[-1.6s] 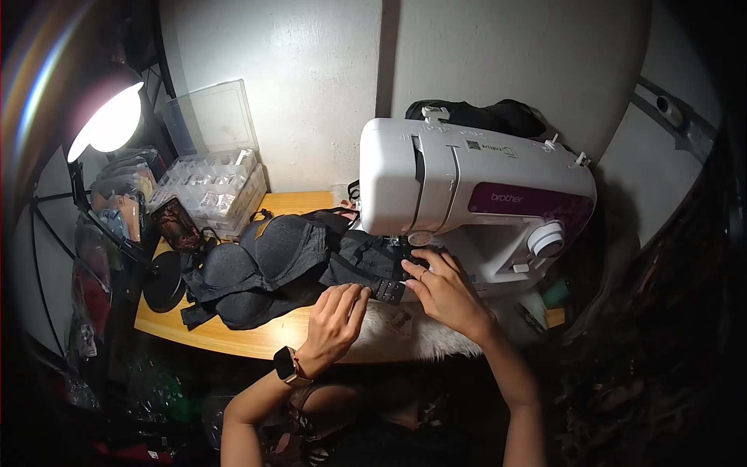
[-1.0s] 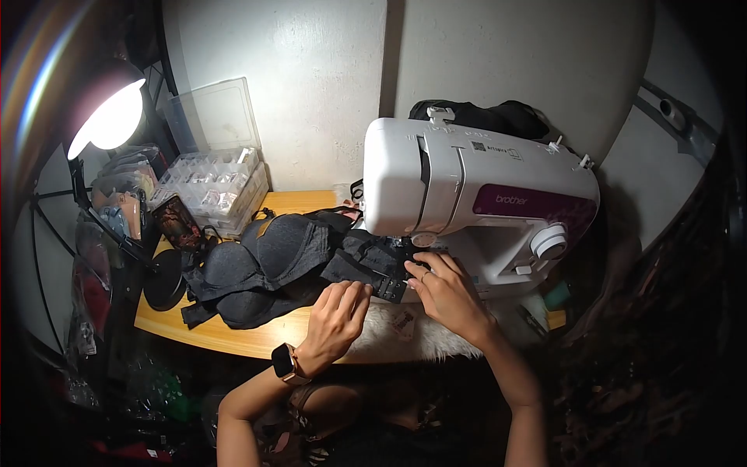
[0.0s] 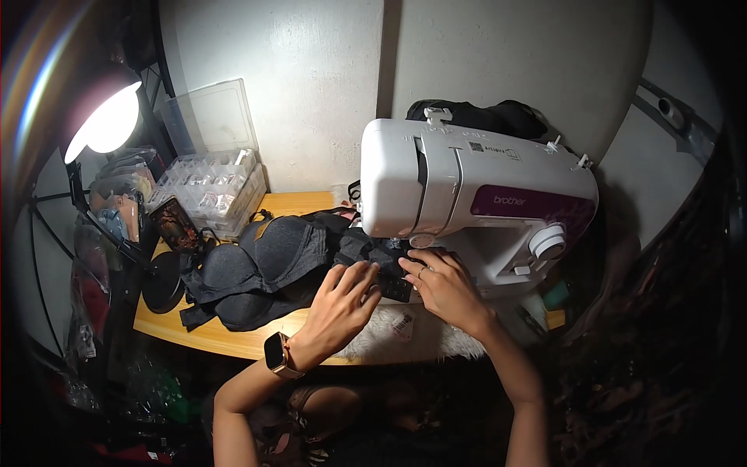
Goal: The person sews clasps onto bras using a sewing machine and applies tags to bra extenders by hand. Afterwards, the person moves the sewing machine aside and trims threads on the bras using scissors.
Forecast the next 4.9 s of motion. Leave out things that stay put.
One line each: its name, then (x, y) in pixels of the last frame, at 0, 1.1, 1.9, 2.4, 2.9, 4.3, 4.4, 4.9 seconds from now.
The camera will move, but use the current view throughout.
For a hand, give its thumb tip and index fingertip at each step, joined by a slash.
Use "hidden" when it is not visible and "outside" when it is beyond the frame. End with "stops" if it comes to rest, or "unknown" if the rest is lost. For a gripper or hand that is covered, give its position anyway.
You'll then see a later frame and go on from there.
right hand: (410, 280)/(401, 262) (408, 269)/(403, 257) (407, 264)/(411, 260) (411, 266)/(411, 258) (414, 269)/(411, 258) stops

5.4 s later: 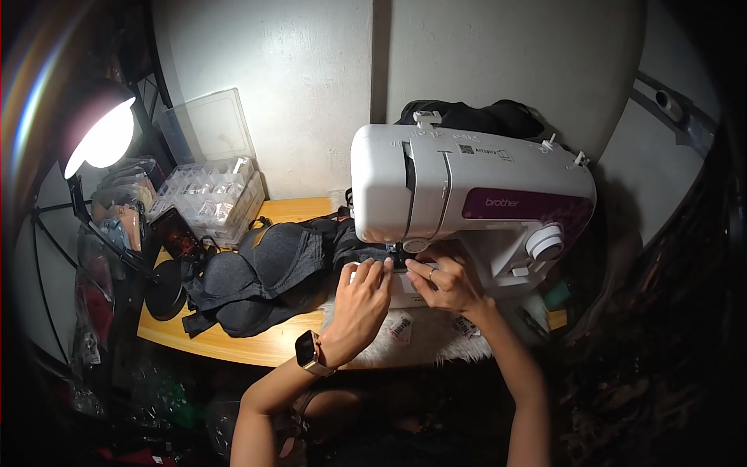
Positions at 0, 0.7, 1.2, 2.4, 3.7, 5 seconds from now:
bunch of dark gray bras: (279, 270) (280, 267) (290, 240) (300, 228) (466, 135) (472, 108)
left hand: (381, 291)/(389, 259) (268, 325)/(255, 270) (271, 268)/(263, 247) (292, 253)/(287, 240) (457, 114)/(491, 110) (401, 334)/(403, 323)
right hand: (411, 277)/(411, 266) (413, 275)/(408, 258) (411, 274)/(408, 255) (418, 272)/(415, 253) (420, 274)/(422, 255) (415, 382)/(414, 373)

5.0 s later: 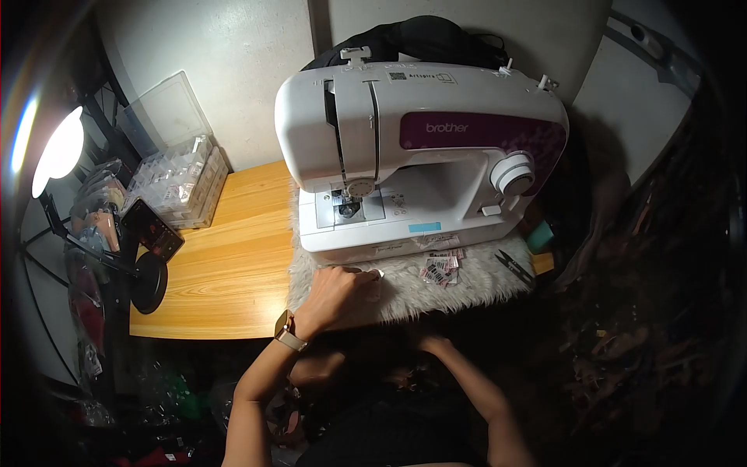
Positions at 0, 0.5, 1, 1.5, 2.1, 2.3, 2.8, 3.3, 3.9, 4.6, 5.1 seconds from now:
brown bra: hidden hidden (440, 328) (400, 341) (403, 341) (403, 346) (401, 348) (400, 349) (401, 353) (397, 341) (221, 278)
white barcode tag: (378, 274) (373, 275) (428, 344) hidden hidden hidden hidden hidden (416, 326) (429, 335) hidden
left hand: (371, 289)/(373, 277) (363, 283)/(366, 274) (422, 345)/(422, 341) (409, 324)/(400, 310) (411, 329)/(402, 303) (415, 332)/(406, 304) (412, 326)/(400, 296) (414, 327)/(401, 297) (414, 330)/(400, 303) (407, 379)/(415, 322) (157, 294)/(152, 282)
right hand: (402, 339)/(400, 330) (448, 337)/(454, 319) (482, 320)/(488, 317) (425, 306)/(425, 284) (423, 317)/(425, 311) (427, 315)/(432, 312) (421, 324)/(423, 313) (423, 312)/(426, 313) (418, 318)/(418, 318) (441, 319)/(436, 308) (421, 246)/(421, 236)

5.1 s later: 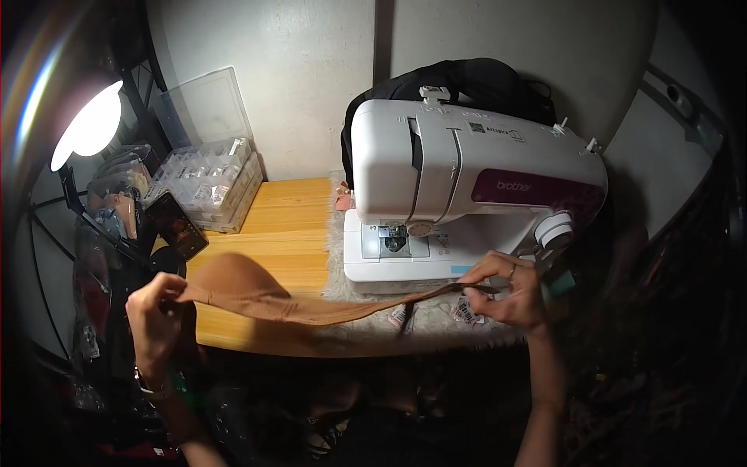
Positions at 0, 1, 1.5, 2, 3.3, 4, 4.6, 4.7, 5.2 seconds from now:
brown bra: (263, 298) (282, 212) stops
white barcode tag: hidden hidden hidden hidden (450, 345) (429, 375) (417, 391) (418, 392) (412, 383)
left hand: (182, 299)/(178, 286) (394, 259)/(395, 243) (394, 253)/(381, 238) (395, 243)/(385, 237) (446, 338)/(452, 329) (401, 391)/(408, 387) (388, 393)/(403, 390) (389, 394)/(404, 391) (405, 387)/(410, 381)
right hand: (468, 290)/(470, 281) (432, 214)/(427, 201) (433, 216)/(426, 205) (449, 365)/(438, 362) (423, 369)/(424, 352) (417, 376)/(415, 359) (424, 370)/(423, 354) (425, 372)/(422, 355) (492, 364)/(500, 361)

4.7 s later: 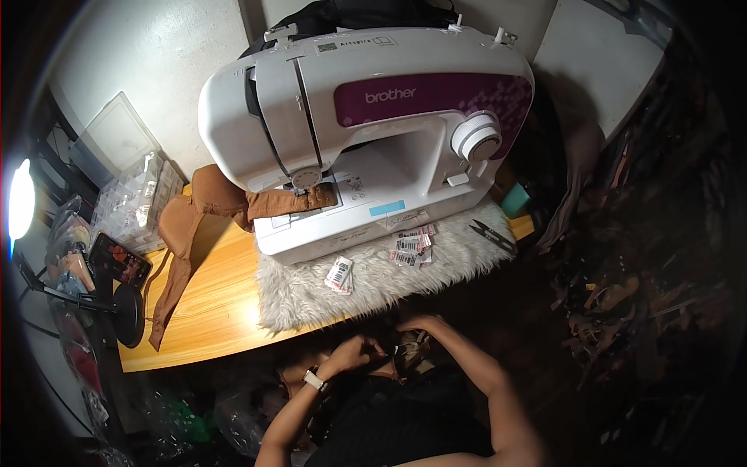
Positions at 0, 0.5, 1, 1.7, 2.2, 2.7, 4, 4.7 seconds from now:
brown bra: hidden hidden (383, 349) (378, 346) (379, 354) (379, 353) (152, 258) (202, 264)
white barcode tag: (394, 349) (383, 342) hidden hidden hidden (391, 325) hidden hidden
left hand: (366, 359)/(380, 352) (377, 349)/(381, 340) (393, 335)/(389, 333) (379, 321)/(360, 317) (385, 324)/(363, 319) (386, 326)/(365, 312) (87, 297)/(82, 291) (250, 300)/(247, 275)
right hand: (397, 327)/(390, 309) (465, 301)/(473, 296) (405, 314)/(398, 304) (445, 307)/(455, 304) (399, 315)/(398, 313) (387, 316)/(399, 310) (335, 237)/(327, 227) (322, 221)/(318, 214)

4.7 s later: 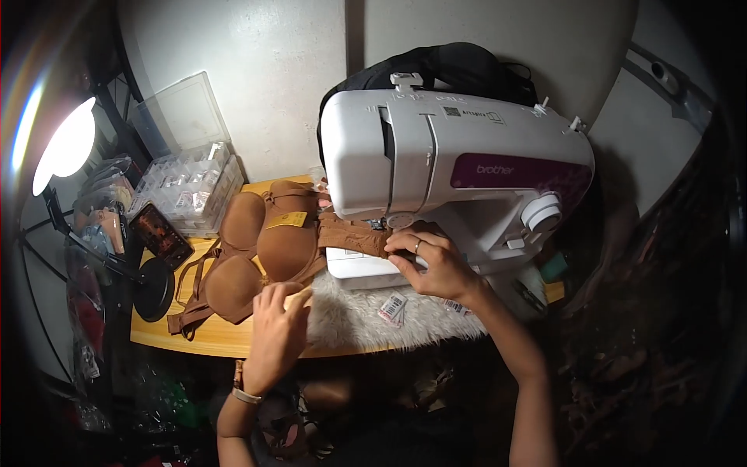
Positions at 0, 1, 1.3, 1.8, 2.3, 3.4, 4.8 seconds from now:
brown bra: (264, 269) (279, 277) stops
brown bra: hidden (413, 388) (413, 388) (413, 388) (454, 361) (421, 378) (420, 385)
white barcode tag: hidden hidden (428, 350) (417, 368) (446, 382) hidden hidden
left hand: (306, 314)/(310, 291) (442, 316)/(434, 311) (427, 351)/(429, 343) (412, 369)/(415, 362) (439, 378)/(436, 374) (431, 350)/(415, 335) (430, 355)/(414, 333)
right hand: (395, 258)/(394, 250) (424, 361)/(417, 346) (417, 364)/(414, 344) (443, 364)/(449, 344) (488, 346)/(489, 347) (460, 352)/(473, 347) (440, 345)/(447, 340)

